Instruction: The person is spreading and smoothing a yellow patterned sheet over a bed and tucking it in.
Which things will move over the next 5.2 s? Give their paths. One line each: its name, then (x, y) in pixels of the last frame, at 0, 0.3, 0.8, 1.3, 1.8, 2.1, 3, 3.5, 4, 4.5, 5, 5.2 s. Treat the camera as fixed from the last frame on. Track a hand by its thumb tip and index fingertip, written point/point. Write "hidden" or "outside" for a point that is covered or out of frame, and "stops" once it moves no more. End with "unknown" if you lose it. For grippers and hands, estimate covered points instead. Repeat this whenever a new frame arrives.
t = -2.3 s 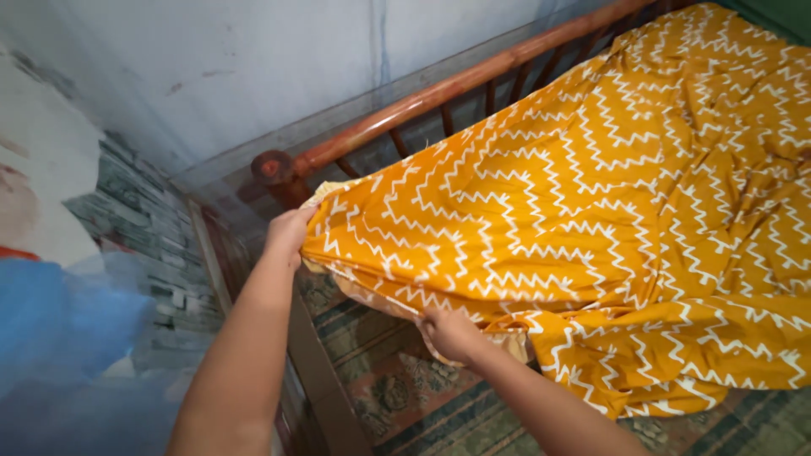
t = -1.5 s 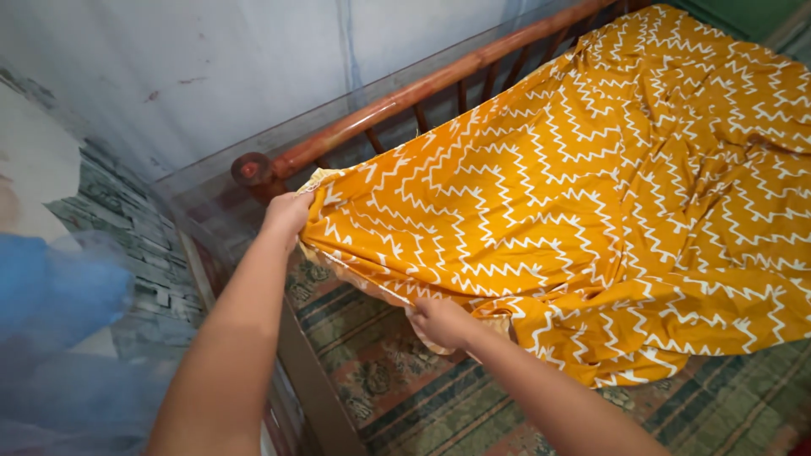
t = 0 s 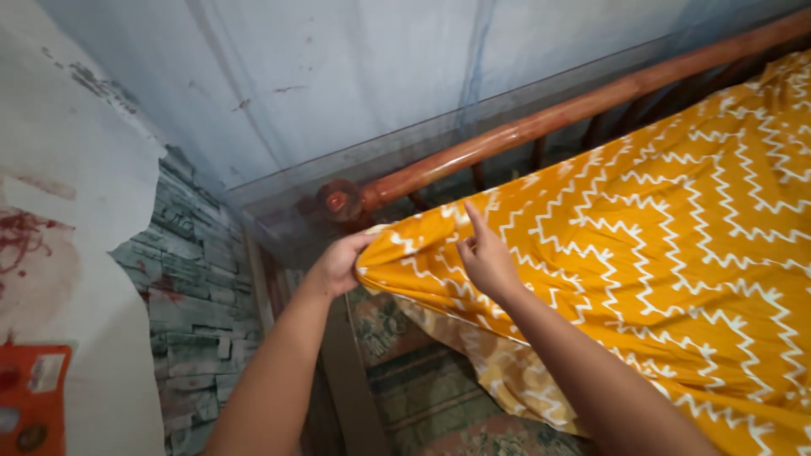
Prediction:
yellow zigzag-patterned bed sheet: (634, 260) (610, 263) (586, 253) (560, 247) (544, 245) (521, 241) (524, 260) (514, 257) (513, 250) (531, 266) (545, 263) (542, 257)
left hand: (380, 235)/(402, 227) (394, 238)/(414, 246) (386, 243)/(391, 243) (389, 243)/(384, 243) (367, 267)/(368, 267) (381, 273)/(395, 286) (356, 281)/(353, 283) (363, 274)/(378, 276) (379, 280)/(402, 278) (363, 298)/(384, 297) (385, 333)/(401, 333) (390, 335)/(404, 338)
right hand: (458, 242)/(469, 203) (455, 227)/(453, 219) (441, 211)/(438, 201) (433, 211)/(432, 206) (410, 246)/(409, 220) (395, 243)/(399, 216) (402, 272)/(397, 249) (391, 256)/(388, 235) (392, 245)/(390, 241) (399, 259)/(394, 260) (398, 264)/(396, 261) (405, 265)/(402, 262)

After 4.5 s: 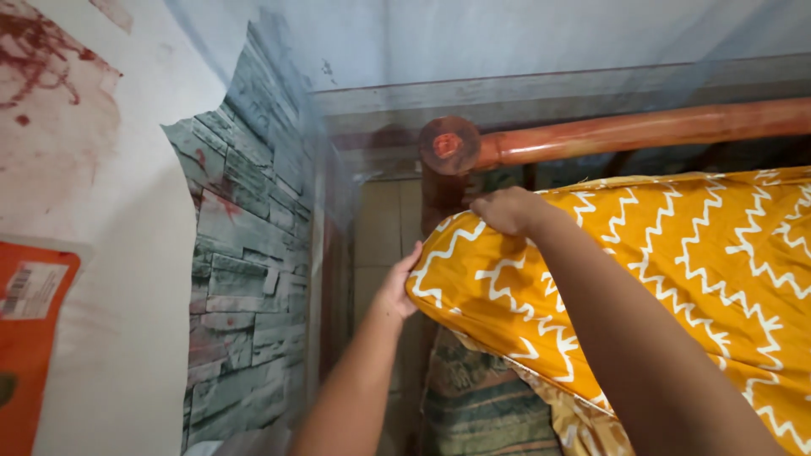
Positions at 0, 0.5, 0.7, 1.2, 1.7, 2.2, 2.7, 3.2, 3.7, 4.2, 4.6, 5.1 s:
yellow zigzag-patterned bed sheet: (672, 279) (672, 271) (678, 266) (687, 243) (714, 232) (714, 240) (733, 284) (780, 303) outside outside outside outside
left hand: (419, 244)/(443, 249) (423, 280)/(441, 286) (431, 288)/(446, 296) (451, 312)/(458, 315) (479, 312)/(494, 306) (464, 309)/(478, 313) (432, 294)/(446, 300) (425, 286)/(438, 287) (528, 289)/(543, 285) (529, 299)/(551, 273) (676, 372)/(685, 359) outside
right hand: (481, 211)/(469, 208) (474, 215)/(470, 209) (483, 219)/(478, 213) (512, 164)/(524, 171) (553, 163)/(562, 146) (515, 148)/(517, 143) (533, 221)/(525, 211) (615, 277)/(618, 262) (644, 362)/(631, 314) outside outside outside

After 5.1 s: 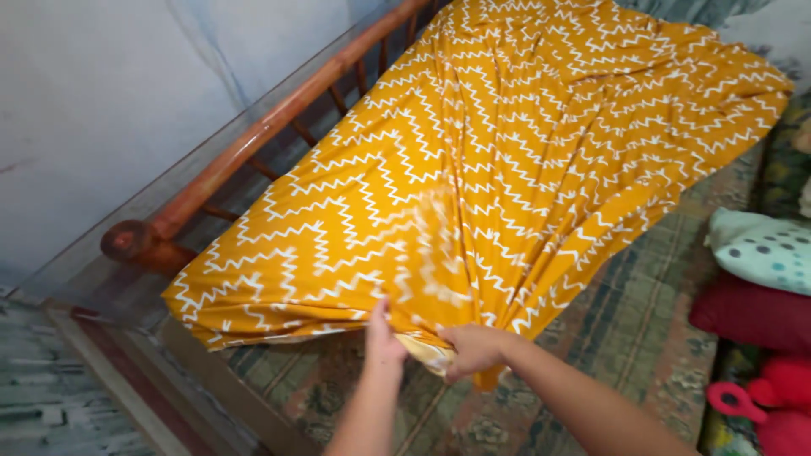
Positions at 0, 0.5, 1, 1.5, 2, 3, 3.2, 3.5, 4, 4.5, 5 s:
yellow zigzag-patterned bed sheet: (488, 171) (493, 183) (481, 189) (488, 184) (516, 193) (571, 234) (565, 236) (595, 242) (645, 245) (682, 260) (691, 253)
left hand: (388, 295)/(404, 287) (314, 353)/(326, 333) (338, 335)/(350, 325) (451, 324)/(470, 325) (442, 302)/(467, 291) (500, 380)/(513, 368) (494, 398)/(504, 384) (518, 415)/(530, 396) (528, 402)/(543, 376) (604, 419)/(601, 398) (636, 421)/(615, 389)
right hand: (448, 383)/(445, 357) (461, 370)/(464, 360) (459, 411)/(449, 360) (469, 391)/(465, 337) (517, 353)/(514, 327) (641, 448)/(636, 432) (634, 450)/(627, 431) outside/(632, 426) (665, 404)/(661, 404) (722, 430)/(716, 398) (714, 413)/(695, 398)

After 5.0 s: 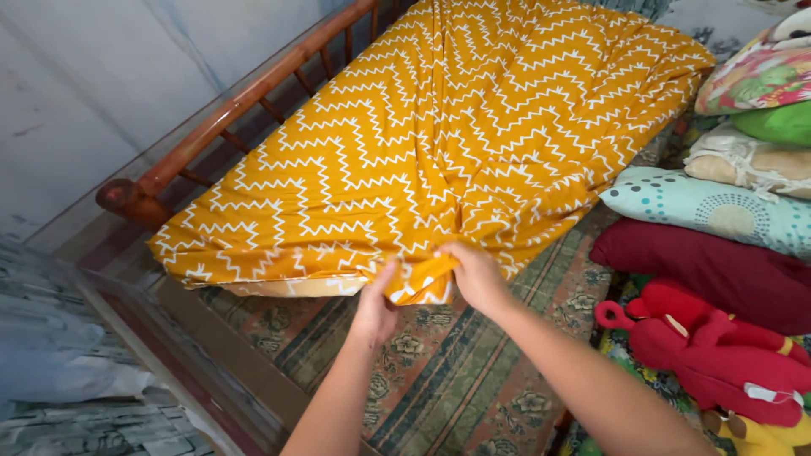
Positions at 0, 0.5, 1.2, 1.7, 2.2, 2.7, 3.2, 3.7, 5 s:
yellow zigzag-patterned bed sheet: (431, 146) (429, 142) (423, 157) (416, 168) (402, 189) (404, 193) (411, 174) (419, 175) (443, 164)
left hand: (387, 267)/(395, 256) (394, 258)/(395, 240) (399, 261)/(420, 250) (320, 290)/(348, 266) (340, 336)/(348, 328) (347, 333)/(361, 321) (371, 346)/(384, 329) (435, 316)/(441, 309) (363, 334)/(383, 324)
right hand: (450, 264)/(440, 255) (450, 229)/(436, 213) (463, 276)/(460, 256) (443, 280)/(441, 260) (401, 385)/(408, 375) (420, 374)/(413, 358) (423, 328)/(414, 313) (415, 335)/(410, 317) (521, 205)/(511, 198)

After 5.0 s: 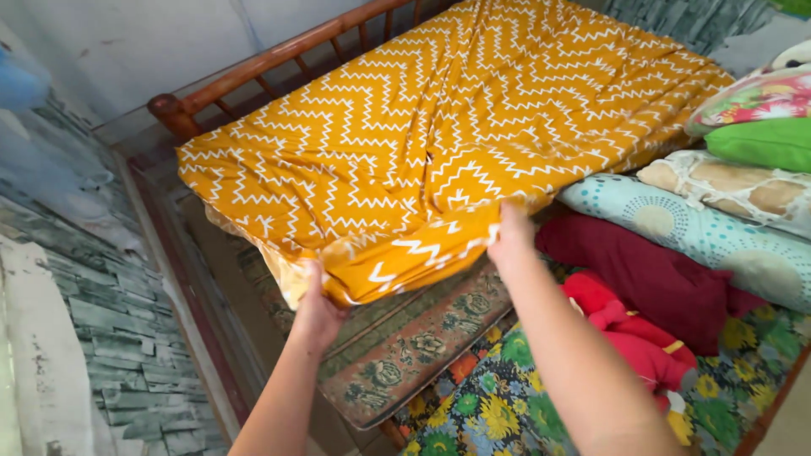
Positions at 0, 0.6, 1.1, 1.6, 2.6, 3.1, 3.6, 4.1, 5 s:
yellow zigzag-patterned bed sheet: (431, 139) (405, 136) (411, 142) (404, 147) (428, 124) (432, 131) (432, 131) (432, 134) (432, 138)
light blue dotted pillow: (691, 234) (691, 234) (691, 234) (691, 234) (691, 234) (691, 234) (691, 234) (748, 242) (767, 259)
left hand: (319, 270)/(344, 270) (344, 247)/(357, 234) (294, 265)/(322, 253) (369, 293)/(388, 304) (347, 226)/(360, 220) (357, 241)/(358, 243) (350, 257)/(334, 226) (291, 224)/(300, 215) (279, 235)/(293, 221)
right hand: (501, 198)/(495, 190) (474, 237)/(467, 235) (489, 220)/(471, 216) (422, 261)/(417, 253) (477, 247)/(486, 239) (590, 248)/(612, 216) (618, 256)/(636, 206) (654, 243)/(651, 227) (720, 292)/(706, 282)

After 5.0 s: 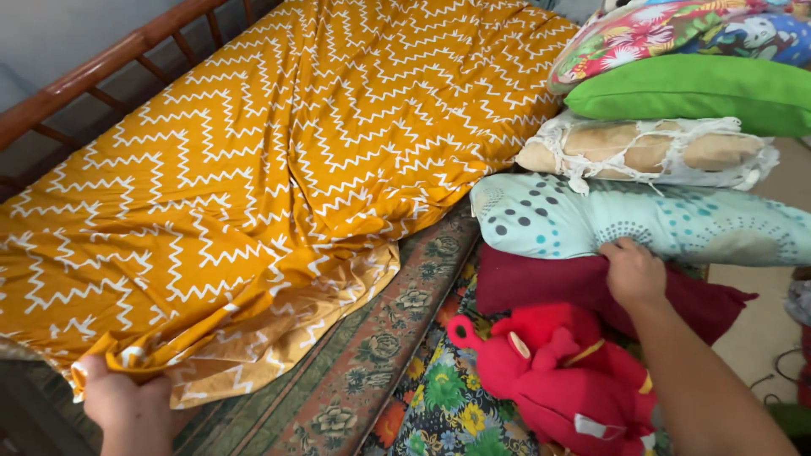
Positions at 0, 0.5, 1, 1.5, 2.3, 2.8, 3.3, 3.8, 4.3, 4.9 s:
yellow zigzag-patterned bed sheet: (285, 171) (275, 182) (283, 198) (267, 225) (244, 264) (250, 277) (244, 271) (262, 274) (231, 281) (259, 270)
light blue dotted pillow: (646, 223) (636, 234) (445, 242) stops
left hand: (85, 357)/(112, 328) (78, 400)/(102, 370) (264, 426)/(263, 417) outside/(248, 451) outside outside outside outside outside outside
right hand: (616, 260)/(602, 253) (617, 290)/(615, 271) (558, 272)/(558, 252) (334, 438)/(304, 398) outside outside outside outside outside outside

